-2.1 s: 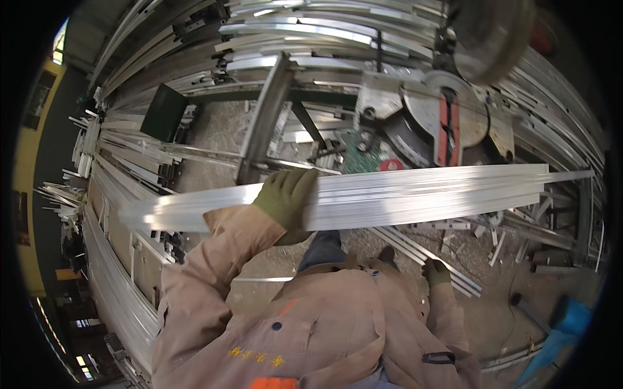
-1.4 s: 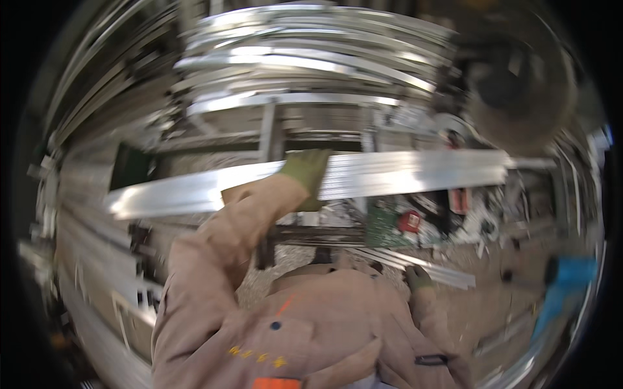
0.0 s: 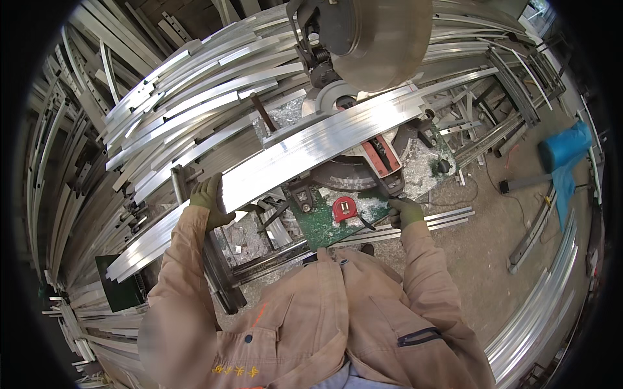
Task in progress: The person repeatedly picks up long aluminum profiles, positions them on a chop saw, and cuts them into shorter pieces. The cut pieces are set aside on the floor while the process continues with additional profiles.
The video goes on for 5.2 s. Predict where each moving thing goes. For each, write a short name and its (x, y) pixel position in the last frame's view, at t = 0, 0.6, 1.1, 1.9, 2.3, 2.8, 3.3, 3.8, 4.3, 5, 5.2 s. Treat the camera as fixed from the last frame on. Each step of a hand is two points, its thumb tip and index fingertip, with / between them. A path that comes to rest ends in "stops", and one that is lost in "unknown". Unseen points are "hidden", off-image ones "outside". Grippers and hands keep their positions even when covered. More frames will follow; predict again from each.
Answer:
bundle of long aluminum profiles: (277, 163) (249, 175) (233, 175) (229, 158) (231, 156) (202, 207) stops
three shorter aluminum strips: (394, 232) (394, 232) (394, 232) (394, 232) (394, 232) (394, 232) (394, 232) (390, 232) (366, 245) (294, 296) (274, 309)
left hand: (232, 215)/(216, 173) (198, 230)/(186, 191) (186, 232)/(173, 193) (172, 224)/(162, 187) (174, 220)/(164, 184) (295, 280)/(298, 267) (359, 242)/(357, 224) (358, 239)/(359, 226) (347, 269)/(345, 256) (293, 327)/(280, 313) (288, 329)/(273, 321)
right hand: (390, 199)/(392, 201) (390, 194)/(390, 197) (387, 191)/(387, 194) (449, 234)/(448, 232) (417, 269)/(417, 267) (364, 290)/(369, 289) (364, 314)/(375, 307) (371, 314)/(381, 307) (362, 319)/(372, 310) (368, 303)/(376, 297) (373, 298)/(381, 291)

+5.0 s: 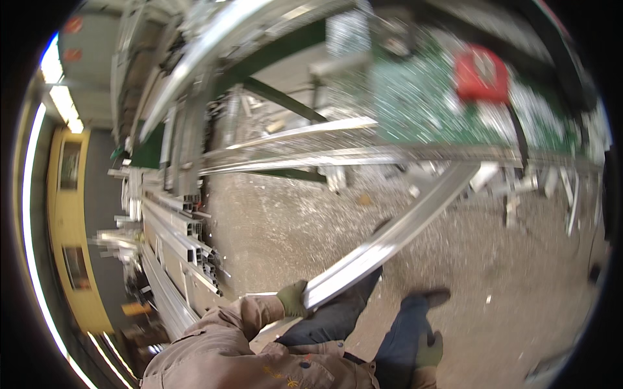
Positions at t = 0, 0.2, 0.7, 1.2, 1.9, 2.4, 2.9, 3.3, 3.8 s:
bundle of long aluminum profiles: (209, 44) (209, 44) (209, 44) (209, 44) (209, 44) (209, 44) (251, 6) (289, 43) (314, 65)
three shorter aluminum strips: (326, 284) (304, 285) (313, 207) (305, 262) stops
left hand: (312, 314)/(308, 286) (304, 313)/(294, 291) (333, 213)/(321, 199) (277, 373)/(272, 369) (341, 254)/(344, 227) outside (251, 59)/(280, 79) (231, 55)/(253, 51) (214, 68)/(233, 67)
right hand: (423, 335)/(437, 331) (432, 330)/(446, 325) (444, 321)/(459, 317) (469, 336)/(481, 329) (580, 292)/(584, 275) unknown

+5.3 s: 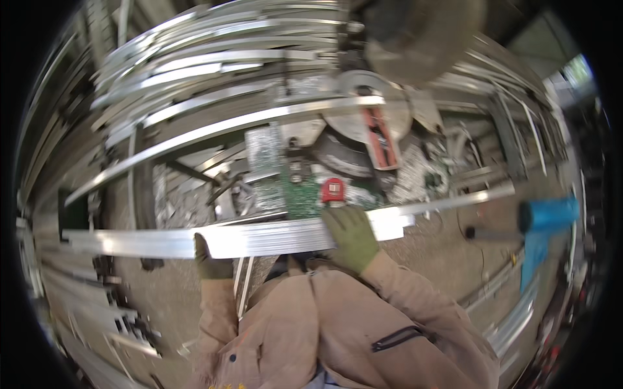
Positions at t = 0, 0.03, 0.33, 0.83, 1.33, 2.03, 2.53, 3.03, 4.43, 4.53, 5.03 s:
bundle of long aluminum profiles: (248, 239) (249, 242) (251, 255) (261, 249) (223, 255) (171, 264) (181, 322) (198, 353) (125, 284) (120, 284) (133, 248)
left hand: (194, 237)/(209, 224) (195, 235)/(209, 222) (176, 237)/(186, 229) (162, 226)/(176, 217) (164, 234)/(171, 228) (157, 247)/(163, 243) (155, 294)/(163, 289) (191, 297)/(204, 294) (164, 276)/(149, 275) (164, 271)/(151, 271) (170, 264)/(148, 265)
right hand: (323, 253)/(325, 213) (324, 253)/(326, 214) (331, 269)/(337, 235) (375, 259)/(380, 233) (359, 264)/(359, 244) (345, 274)/(348, 253) (355, 303)/(349, 283) (360, 336)/(343, 324) (132, 274)/(122, 273) (133, 284)/(119, 282) (187, 277)/(172, 262)

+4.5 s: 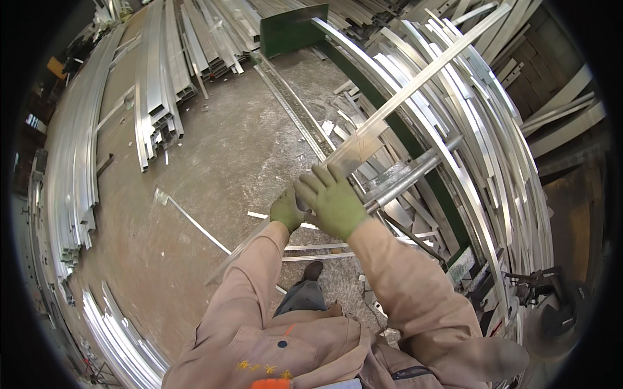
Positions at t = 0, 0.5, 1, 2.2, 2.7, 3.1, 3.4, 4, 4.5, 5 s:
bundle of long aluminum profiles: (307, 190) (353, 174) (343, 186) (571, 278) stops
single long aluminum profile: (438, 146) (438, 146) (438, 146) (476, 224) (491, 251) (496, 256) (494, 251) (474, 230) (470, 222) (471, 221)
chop saw with round blade guard: (553, 326) (553, 326) (553, 326) (553, 326) (553, 326) (553, 326) (553, 326) (553, 326) (557, 331) (558, 338)
left hand: (309, 211)/(295, 189) (318, 212)/(299, 180) (293, 263)/(279, 250) (482, 258)/(477, 238) (479, 250)/(483, 233) (494, 280)/(497, 262) (494, 277)/(491, 264) (493, 275)/(490, 260) stops
right hand: (314, 208)/(303, 183) (401, 305)/(413, 289) (460, 337)/(477, 327) (500, 329)/(495, 329) (502, 328)/(503, 326) (502, 325)/(503, 323) (502, 324)/(503, 322) (486, 334)/(487, 345) (485, 341)/(485, 344) (465, 355)/(447, 359)

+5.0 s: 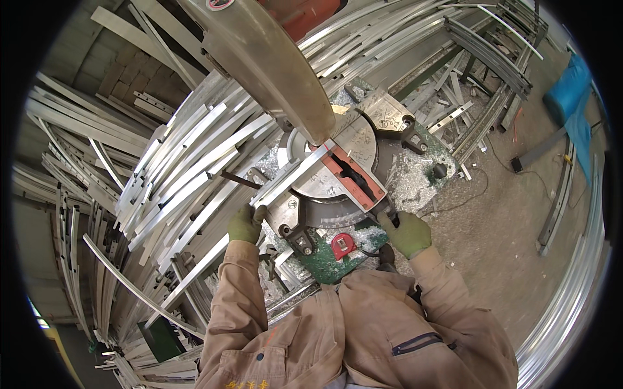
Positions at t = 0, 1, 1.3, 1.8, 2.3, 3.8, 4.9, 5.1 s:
chop saw with round blade guard: (273, 66) (267, 60) (265, 60) (268, 66) (268, 85) hidden (357, 124) (353, 125)
left hand: (265, 205)/(253, 212) (266, 203)/(254, 208) (266, 204)/(255, 208) (269, 204)/(258, 208) (268, 204)/(257, 209) (269, 207)/(259, 201) stops
right hand: (381, 216)/(398, 224) (381, 214)/(389, 226) (380, 215)/(389, 227) (381, 221)/(396, 226) (367, 227)/(392, 211) unknown

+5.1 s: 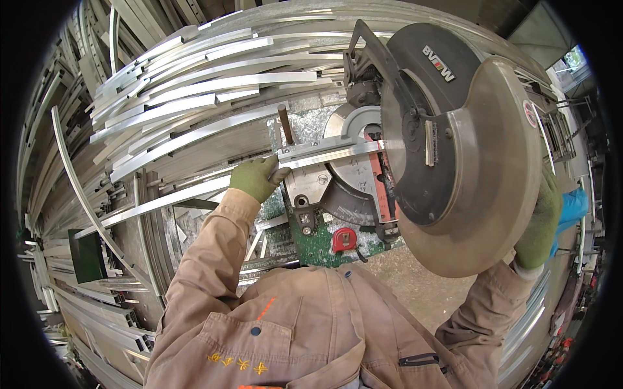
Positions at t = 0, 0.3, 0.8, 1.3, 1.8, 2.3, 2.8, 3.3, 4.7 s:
chop saw with round blade guard: (462, 158) (459, 157) (453, 143) (459, 124) (462, 111) (444, 86) (431, 73) (452, 57) (464, 156)
right hand: (504, 191)/(517, 159) (501, 183)/(525, 149) (391, 223)/(396, 217) (393, 221)/(397, 214) (390, 221)/(405, 211) (388, 222)/(403, 212) (384, 224)/(398, 214) unknown

